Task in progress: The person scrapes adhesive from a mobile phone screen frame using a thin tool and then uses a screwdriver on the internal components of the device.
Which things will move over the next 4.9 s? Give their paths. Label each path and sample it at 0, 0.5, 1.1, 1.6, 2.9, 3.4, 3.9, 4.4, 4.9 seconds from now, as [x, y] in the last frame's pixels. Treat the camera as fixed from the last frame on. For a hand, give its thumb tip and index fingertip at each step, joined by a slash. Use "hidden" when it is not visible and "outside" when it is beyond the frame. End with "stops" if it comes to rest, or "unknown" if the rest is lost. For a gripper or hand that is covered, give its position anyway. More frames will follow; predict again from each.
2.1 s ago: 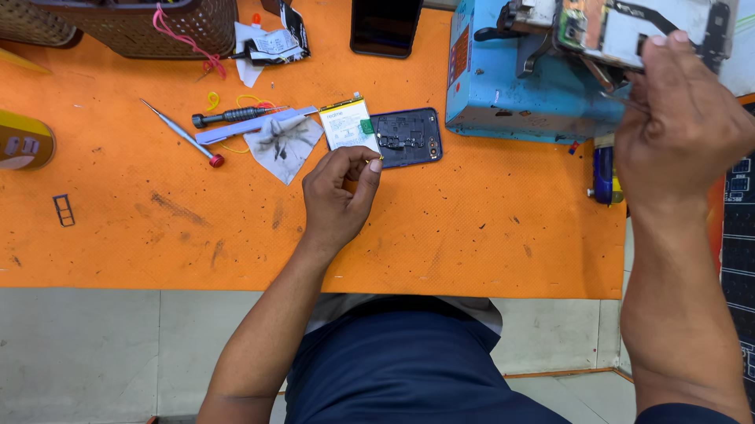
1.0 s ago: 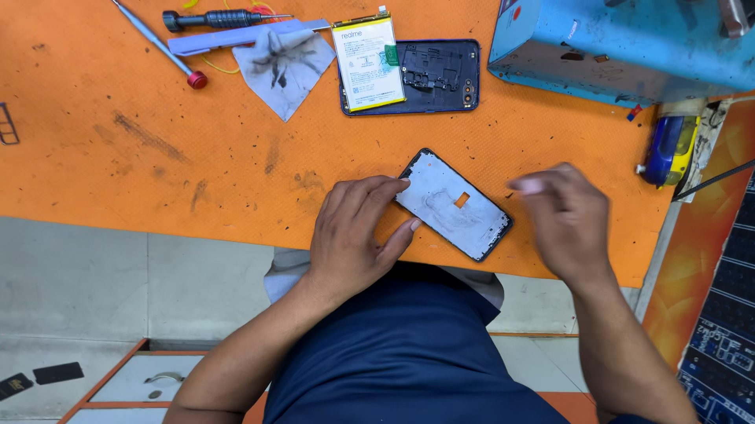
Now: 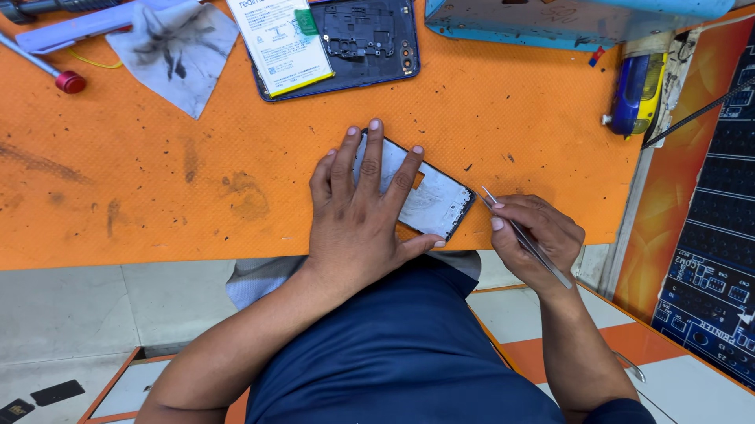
phone screen frame with grey plate and black rim: [418, 186] [418, 186] [407, 192] [399, 207] [373, 284] [373, 284] [373, 284] [373, 284] [388, 218]
metal tweezers: [527, 238] [522, 234] [520, 236] [497, 228] outside outside [502, 102] [536, 188] [520, 240]
left hand: [438, 241]/[418, 152] [438, 241]/[417, 152] [435, 244]/[417, 152] [434, 251]/[414, 157] [463, 271]/[460, 185] [447, 255]/[428, 161] [397, 246]/[359, 153] [414, 249]/[384, 156] [420, 240]/[378, 151]
right hand: [493, 214]/[500, 207] [489, 210]/[493, 207] [487, 211]/[488, 207] [468, 206]/[464, 201] outside outside [563, 85]/[581, 76] [500, 163]/[497, 152] [490, 211]/[498, 213]

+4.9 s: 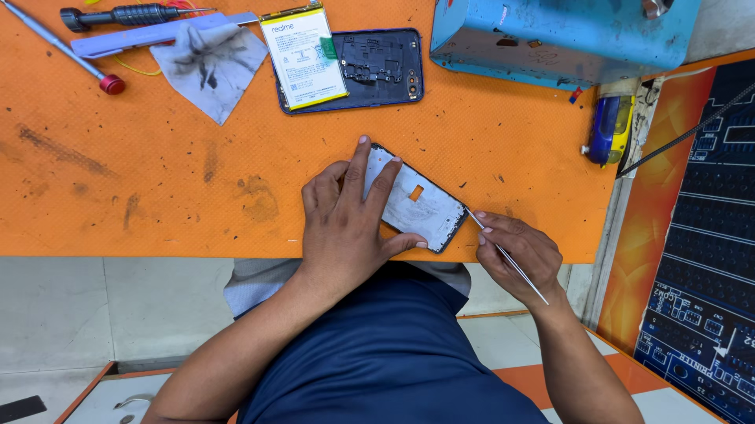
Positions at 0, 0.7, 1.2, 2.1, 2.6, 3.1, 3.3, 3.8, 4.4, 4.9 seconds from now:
phone screen frame with grey plate and black rim: [410, 198] [421, 188] [416, 183] [405, 188] [402, 190] [395, 189] stops
metal tweezers: [507, 257] [500, 258] [485, 239] [482, 238] [477, 233] [453, 212] [467, 220] [469, 220] [455, 203] [461, 194]
left hand: [420, 248]/[393, 164] [426, 250]/[402, 167] [426, 246]/[402, 164] [426, 251]/[403, 167] [427, 253]/[403, 170] [426, 251]/[401, 171] [429, 244]/[393, 170] [426, 245]/[395, 173] [426, 243]/[393, 183] [427, 246]/[392, 183]
right hand: [482, 231]/[490, 231] [475, 229]/[483, 229] [463, 222]/[469, 219] [456, 219]/[459, 212] [448, 209]/[455, 209] [434, 196]/[435, 187] [440, 199]/[441, 192] [439, 196]/[444, 194] [422, 179]/[427, 176] [419, 174]/[429, 170]

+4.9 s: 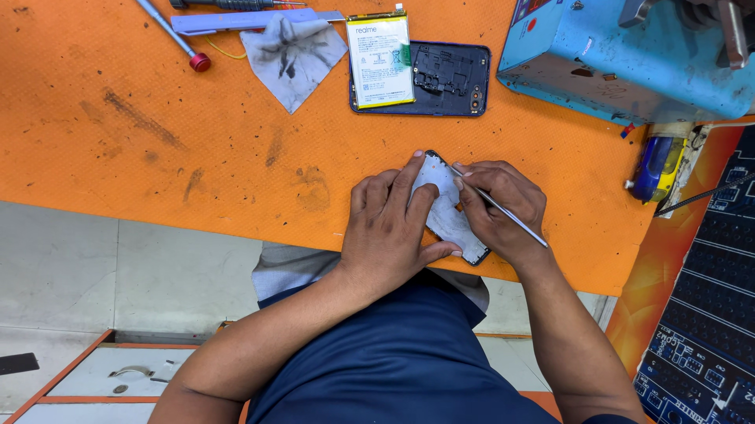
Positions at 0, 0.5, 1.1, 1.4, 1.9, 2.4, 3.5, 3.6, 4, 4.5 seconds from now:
metal tweezers: [498, 206] [494, 210] [487, 210] [488, 208] [476, 199] [482, 196] [479, 200] [476, 204] [476, 203] [475, 195]
left hand: [457, 254]/[429, 189] [456, 253]/[428, 189] [456, 254]/[428, 189] [456, 254]/[428, 190] [454, 253]/[425, 193] [439, 240]/[404, 164] stops
right hand: [455, 181]/[468, 179] [453, 183]/[462, 180] [452, 183]/[454, 175] [450, 183]/[455, 179] [435, 171]/[442, 169] [437, 168]/[447, 170] [433, 173]/[443, 174] [432, 174]/[445, 178] [429, 178]/[439, 179] [433, 168]/[444, 173]

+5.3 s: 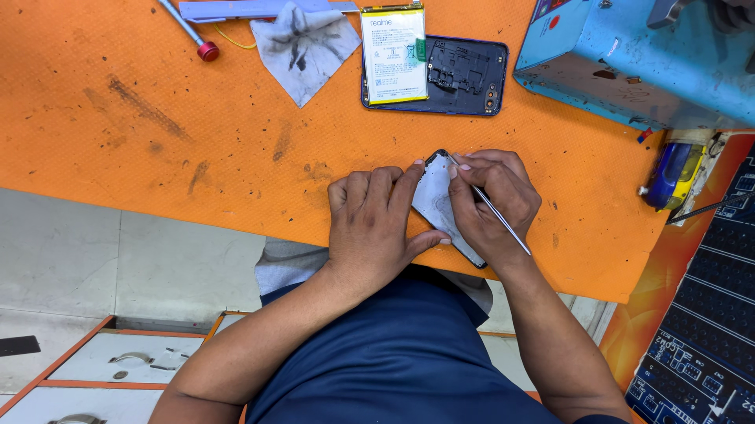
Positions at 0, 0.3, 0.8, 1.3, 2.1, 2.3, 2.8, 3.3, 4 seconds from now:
metal tweezers: [491, 206] [487, 203] [509, 219] [533, 244] [571, 281] [568, 294] [575, 247] [511, 159] [525, 170]
left hand: [450, 244]/[416, 167] [448, 244]/[416, 166] [449, 242]/[416, 166] [450, 244]/[416, 167] [450, 246]/[416, 169] [459, 258]/[439, 183] [362, 189]/[374, 159] [455, 240]/[423, 155] [457, 240]/[436, 159]
right hand: [452, 168]/[461, 177] [448, 166]/[458, 172] [470, 187]/[479, 192] [493, 209]/[505, 215] [529, 248]/[536, 255] [515, 263]/[526, 262] [520, 229]/[530, 220] [457, 158]/[474, 152] [471, 167]/[485, 166]

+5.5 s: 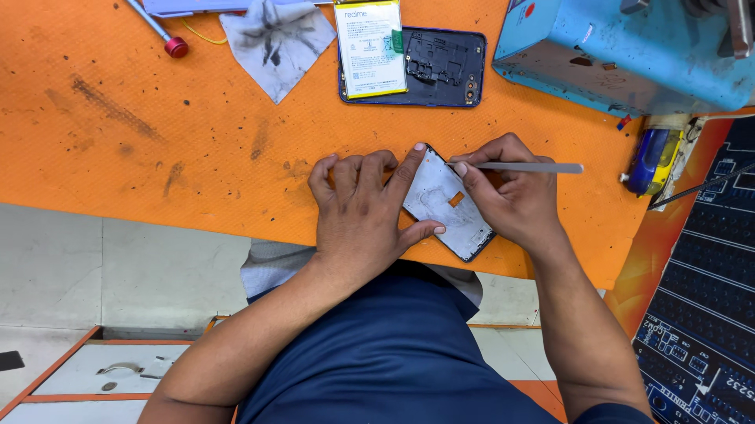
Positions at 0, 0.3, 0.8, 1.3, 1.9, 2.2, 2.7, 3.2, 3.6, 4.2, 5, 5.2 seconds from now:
metal tweezers: [514, 166] [536, 188] [535, 191] [548, 206] [546, 194] [546, 192] [544, 226] [559, 235] [567, 234] [543, 204] [505, 162] [498, 163]
right hand: [466, 168]/[477, 166] [481, 185]/[492, 182] [481, 186]/[491, 185] [495, 200]/[505, 199] [492, 196]/[505, 193] [494, 196]/[507, 192] [495, 211]/[508, 210] [506, 221]/[518, 221] [514, 223]/[526, 223] [491, 198]/[503, 195] [450, 164]/[461, 159] [450, 163]/[461, 161]

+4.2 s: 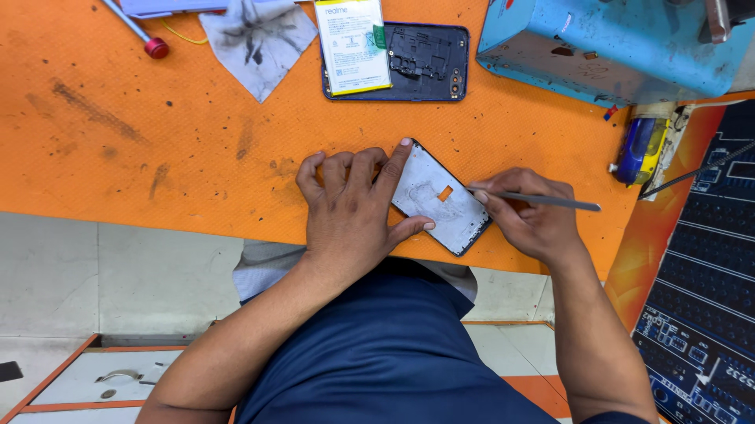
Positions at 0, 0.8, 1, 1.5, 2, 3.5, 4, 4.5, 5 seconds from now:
phone screen frame with grey plate and black rim: [439, 197] [435, 199] [436, 200] [434, 202] [437, 201] [434, 201] [435, 201] [434, 202] [426, 229]
metal tweezers: [532, 198] [492, 157] [486, 159] [490, 157] [477, 149] [491, 146] [470, 134] [471, 129] [509, 192]
left hand: [429, 228]/[403, 146] [426, 232]/[399, 146] [427, 232]/[401, 147] [426, 232]/[399, 147] [429, 233]/[397, 147] [428, 234]/[393, 150] [430, 232]/[392, 150] [429, 232]/[391, 149] [433, 236]/[409, 177]
right hand: [481, 194]/[493, 190] [439, 161]/[449, 156] [438, 160]/[449, 157] [435, 161]/[445, 155] [428, 151]/[438, 146] [434, 154]/[446, 150] [419, 145]/[430, 138] [421, 144]/[433, 142] [449, 195]/[461, 186]

